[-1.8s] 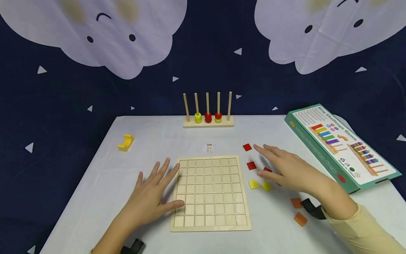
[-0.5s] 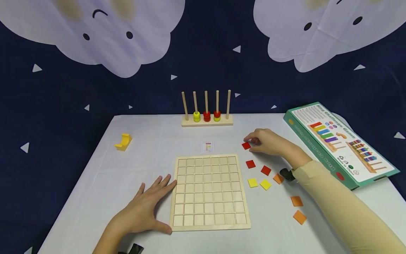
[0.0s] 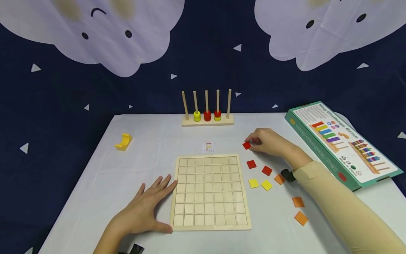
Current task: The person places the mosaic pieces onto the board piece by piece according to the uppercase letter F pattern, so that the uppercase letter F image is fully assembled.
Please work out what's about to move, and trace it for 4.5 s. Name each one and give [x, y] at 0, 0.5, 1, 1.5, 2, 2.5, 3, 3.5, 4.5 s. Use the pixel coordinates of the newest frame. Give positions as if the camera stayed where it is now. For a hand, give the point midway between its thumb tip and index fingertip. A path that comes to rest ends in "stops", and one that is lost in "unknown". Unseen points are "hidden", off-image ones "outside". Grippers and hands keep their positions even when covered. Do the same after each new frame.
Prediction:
red square mosaic tile: [247, 145] [247, 146] [247, 146] [238, 149] [228, 154] [220, 157] [212, 162] [207, 166] [199, 169]
right hand: [249, 146] [249, 146] [249, 147] [241, 150] [230, 155] [222, 159] [214, 164] [209, 168] [202, 171]

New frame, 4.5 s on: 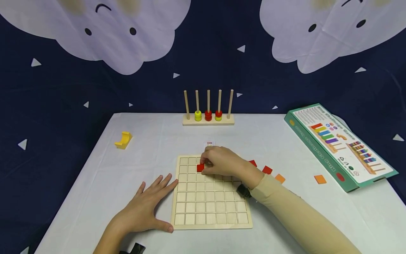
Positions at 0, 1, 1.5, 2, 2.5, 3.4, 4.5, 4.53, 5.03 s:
red square mosaic tile: [253, 163] [253, 163] [253, 163] [253, 163] [253, 163] [253, 163] [251, 163] [251, 163] [246, 157]
right hand: [203, 170] [204, 170] [214, 163] [233, 159] [248, 162] [255, 165] [254, 164] [254, 164] [249, 159]

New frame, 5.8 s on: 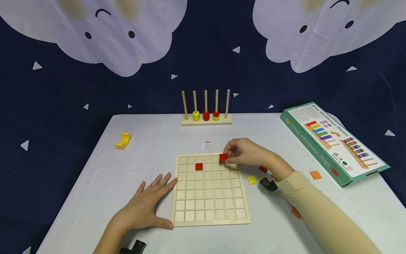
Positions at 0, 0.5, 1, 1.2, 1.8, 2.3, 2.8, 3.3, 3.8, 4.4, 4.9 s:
red square mosaic tile: [223, 157] [214, 163] [209, 165] stops
right hand: [227, 160] [217, 165] [213, 166] [212, 167] [211, 168] [211, 168] [211, 168] [222, 164] [238, 160] [249, 161] [257, 164]

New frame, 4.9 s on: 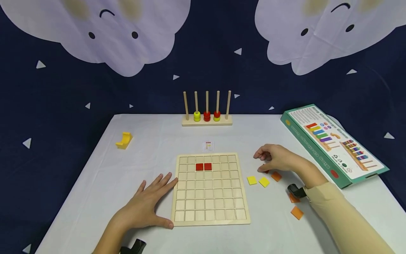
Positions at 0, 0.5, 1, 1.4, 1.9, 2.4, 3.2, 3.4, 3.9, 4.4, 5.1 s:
red square mosaic tile: [266, 171] [266, 171] [264, 165] [264, 163] [264, 164] [263, 162] [238, 161] [233, 162] [223, 165] [218, 165] [216, 166]
right hand: [257, 165] [257, 164] [262, 168] [262, 167] [265, 166] [266, 166] [241, 164] [236, 164] [226, 168] [221, 168] [218, 169]

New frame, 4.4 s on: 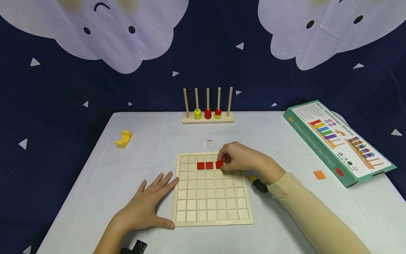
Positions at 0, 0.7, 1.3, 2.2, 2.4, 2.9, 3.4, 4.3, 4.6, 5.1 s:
orange square mosaic tile: [280, 176] [280, 176] [280, 176] [280, 176] [280, 176] [280, 176] [280, 176] [280, 175] [277, 174] [258, 168]
right hand: [223, 167] [220, 168] [221, 168] [265, 172] [274, 176] [282, 178] [282, 178] [282, 177] [279, 176] [262, 170]

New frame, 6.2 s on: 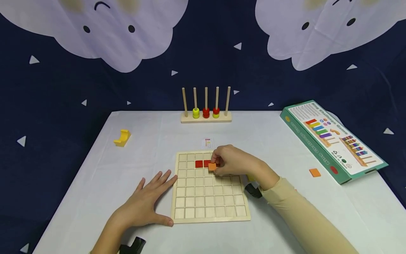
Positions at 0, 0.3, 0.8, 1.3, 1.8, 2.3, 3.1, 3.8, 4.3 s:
orange square mosaic tile: [213, 167] [205, 169] [199, 171] stops
right hand: [216, 169] [209, 171] [204, 172] [201, 174] [207, 174] [232, 175] [270, 179] [290, 194] [291, 194]

